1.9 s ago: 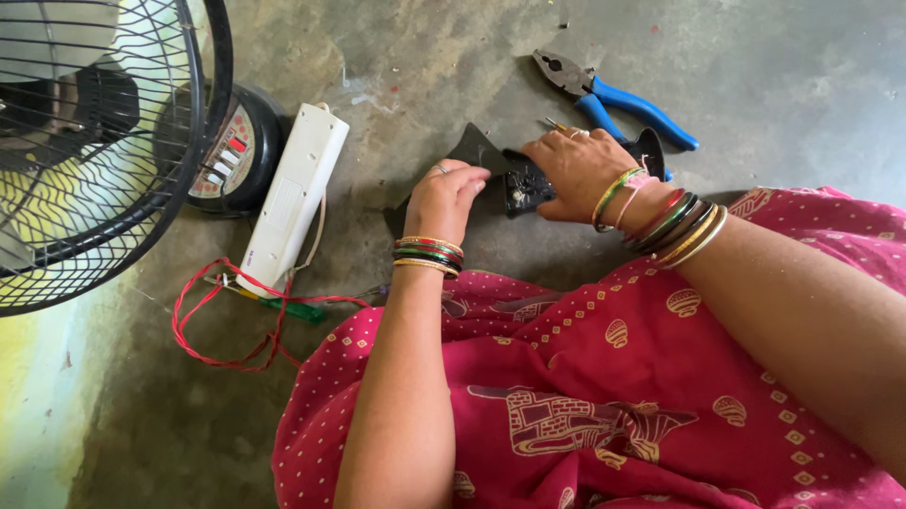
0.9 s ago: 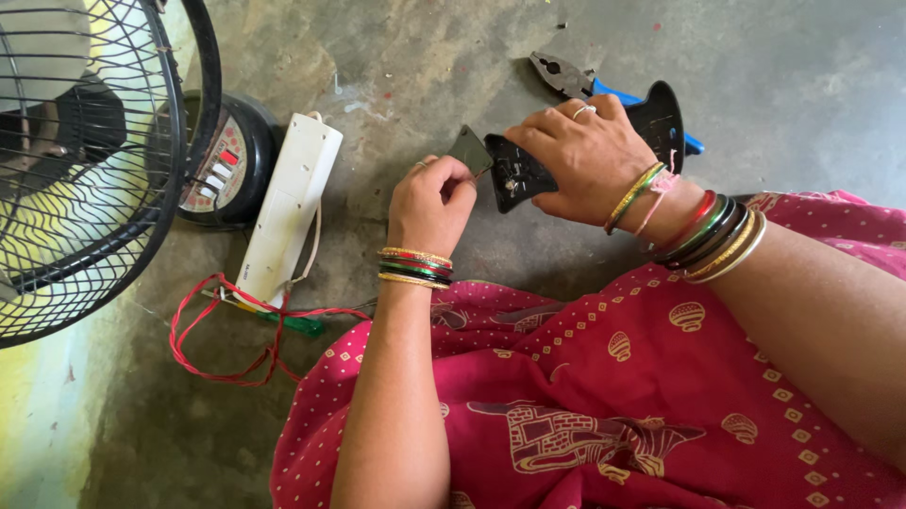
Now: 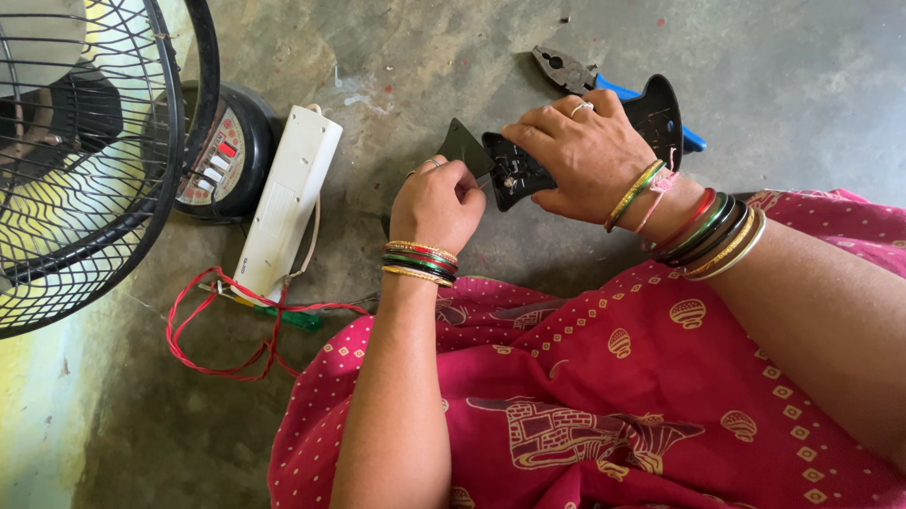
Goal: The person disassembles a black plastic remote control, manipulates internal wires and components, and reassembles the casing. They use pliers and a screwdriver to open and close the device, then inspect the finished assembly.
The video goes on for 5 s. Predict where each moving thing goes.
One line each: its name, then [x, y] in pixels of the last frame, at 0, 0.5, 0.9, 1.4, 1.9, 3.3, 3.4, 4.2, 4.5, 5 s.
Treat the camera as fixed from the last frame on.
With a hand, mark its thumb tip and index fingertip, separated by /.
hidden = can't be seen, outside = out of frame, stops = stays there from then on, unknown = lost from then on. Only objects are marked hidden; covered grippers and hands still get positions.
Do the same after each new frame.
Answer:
black plastic casing shell: [586, 150] [585, 151] [584, 154] [584, 153] [583, 156] [566, 188] stops
black cover plate with battery: [439, 185] [440, 185] [440, 185] [441, 184] [438, 183] [439, 206] stops
left hand: [470, 188]/[466, 191] [474, 191]/[467, 194] [476, 191]/[468, 194] [476, 185]/[471, 188] [471, 179]/[465, 185] [491, 203]/[478, 205] [489, 202]/[477, 205] [485, 195]/[474, 195] [482, 189]/[477, 200] [493, 198]/[482, 192]
right hand: [542, 195]/[506, 131] [540, 194]/[505, 136] [537, 196]/[503, 139] [537, 197]/[503, 140] [537, 199]/[504, 139] [529, 225]/[500, 166] [530, 223]/[501, 166] [496, 205]/[499, 194] [501, 197]/[505, 190] [504, 195]/[506, 189]

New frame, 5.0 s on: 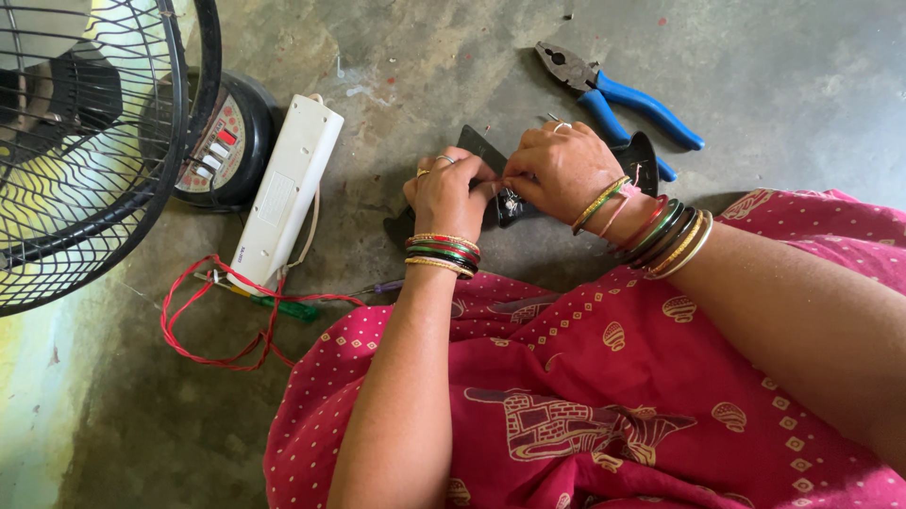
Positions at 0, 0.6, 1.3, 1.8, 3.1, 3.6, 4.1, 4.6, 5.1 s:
black plastic casing shell: [575, 181] [574, 182] [574, 185] [573, 187] [579, 139] [572, 147] [571, 149] [569, 152] [567, 156]
left hand: [499, 187]/[487, 181] [503, 197]/[493, 186] [496, 184]/[494, 179] [494, 189]/[496, 182] [482, 183]/[481, 185] [477, 185]/[473, 185] [480, 187]/[478, 190] [479, 185]/[473, 179] [491, 187]/[471, 175]
right hand: [511, 184]/[513, 179] [515, 179]/[519, 175] [517, 178]/[518, 175] [526, 164]/[529, 157] [557, 184]/[508, 127] [549, 183]/[494, 133] [550, 185]/[497, 138] [548, 181]/[497, 141] [546, 189]/[495, 143]

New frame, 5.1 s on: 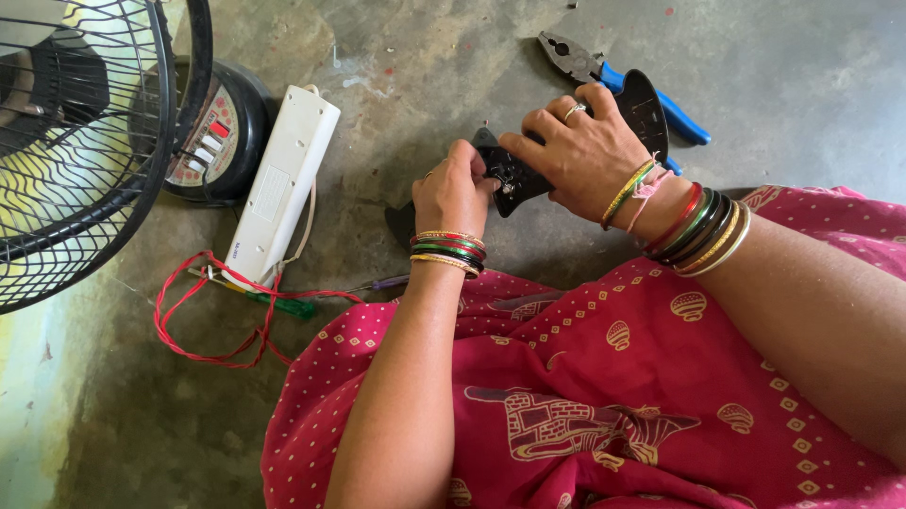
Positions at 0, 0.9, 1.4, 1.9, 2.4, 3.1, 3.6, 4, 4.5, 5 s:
left hand: [495, 182]/[474, 169] [501, 196]/[497, 166] [502, 199]/[496, 178] [505, 200]/[483, 175] [507, 192]/[488, 182] [504, 178]/[489, 170] [500, 167]/[483, 168] [506, 185]/[491, 177] [499, 183]/[493, 175] [495, 178]/[482, 174]
right hand: [552, 185]/[501, 137] [552, 198]/[501, 147] [554, 205]/[501, 153] [554, 204]/[504, 152] [551, 202]/[502, 157] [555, 206]/[508, 151] [557, 201]/[510, 142] [554, 200]/[507, 145] [551, 195]/[507, 148] [556, 186]/[511, 135]

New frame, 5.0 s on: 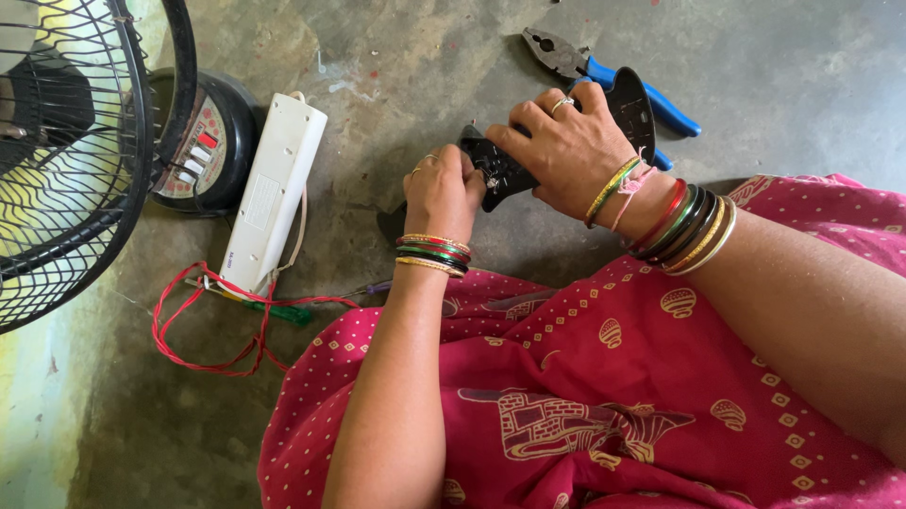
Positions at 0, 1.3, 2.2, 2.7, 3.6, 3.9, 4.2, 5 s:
black plastic casing shell: [561, 147] [551, 159] [507, 236] [497, 263] [511, 259] stops
black cover plate with battery: [440, 192] [436, 195] [409, 189] [412, 194] [417, 191] [421, 189] [422, 190] [414, 199]
left hand: [478, 173]/[464, 170] [467, 160]/[445, 156] [443, 216]/[427, 218] [455, 216]/[435, 203] [466, 219]/[443, 210] [465, 218]/[442, 208] [465, 218]/[444, 206] [460, 211]/[439, 202]
right hand: [537, 180]/[488, 130] [525, 209]/[488, 133] [496, 204]/[483, 175] [462, 210]/[445, 205] [469, 197]/[457, 192] [470, 196]/[462, 195] [470, 208]/[470, 203] [467, 197]/[465, 185]

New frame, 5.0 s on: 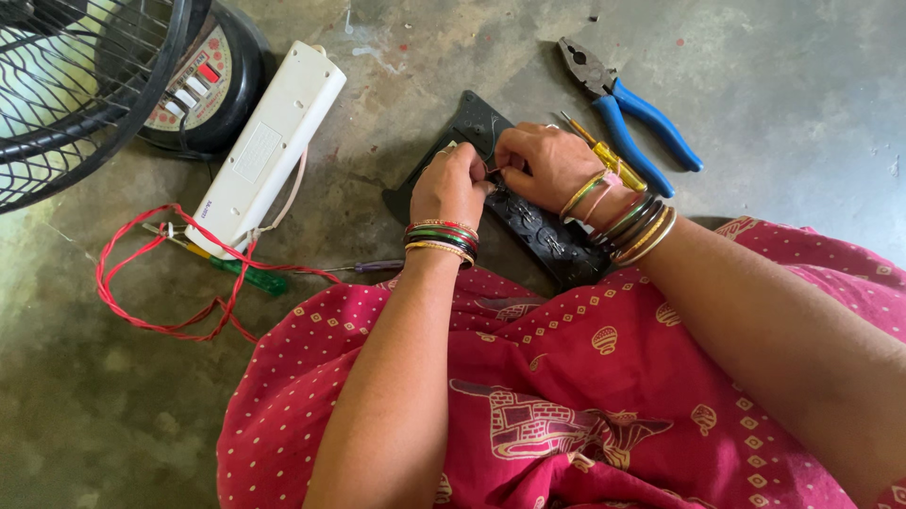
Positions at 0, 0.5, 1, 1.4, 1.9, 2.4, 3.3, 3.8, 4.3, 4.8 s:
black plastic casing shell: [548, 229] [548, 229] [548, 229] [548, 229] [548, 229] [530, 241] [525, 251] [522, 248] [522, 251] [535, 227]
black cover plate with battery: [452, 165] [452, 165] [452, 165] [452, 165] [452, 165] [452, 165] [458, 164] [464, 161] [485, 152] [476, 150]
left hand: [488, 189]/[473, 175] [486, 178]/[487, 172] [490, 185]/[493, 171] [495, 181]/[494, 177] [498, 180]/[491, 177] [500, 188]/[487, 177] [497, 191]/[490, 178] [491, 194]/[489, 179] [484, 187]/[491, 174] [474, 191]/[477, 171]
right hand: [508, 173]/[507, 162] [513, 174]/[513, 165] [513, 171]/[512, 163] [514, 171]/[514, 163] [513, 173]/[515, 164] [506, 173]/[507, 164] [504, 180]/[503, 169] [502, 181]/[500, 170] [505, 181]/[509, 169] [554, 149]/[550, 131]

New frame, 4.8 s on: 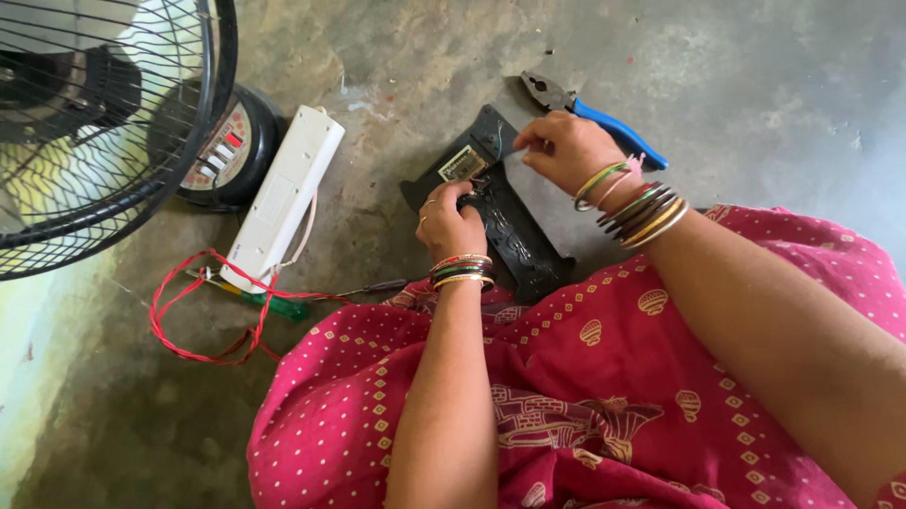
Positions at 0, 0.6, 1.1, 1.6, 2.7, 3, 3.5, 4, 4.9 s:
black plastic casing shell: [517, 233] [518, 234] [539, 243] [539, 243] [539, 243] [539, 243] [539, 243] [558, 228] [571, 205]
black cover plate with battery: [462, 168] [462, 168] [465, 180] [465, 169] [464, 163] [482, 169] [477, 167] [465, 171] [468, 171]
left hand: [464, 205]/[466, 187] [447, 214]/[443, 200] [447, 220]/[418, 166] [440, 190]/[423, 183] [432, 172]/[418, 168] [466, 176]/[466, 153] [493, 182]/[492, 175] [499, 170]/[494, 168] [509, 174]/[506, 171]
right hand: [528, 160]/[523, 145] [549, 195]/[550, 174] [534, 178]/[529, 152] [536, 167]/[528, 133] [520, 164]/[522, 156] [507, 179]/[506, 168] [517, 192]/[536, 166] [545, 206]/[549, 185] [550, 185]/[554, 167]

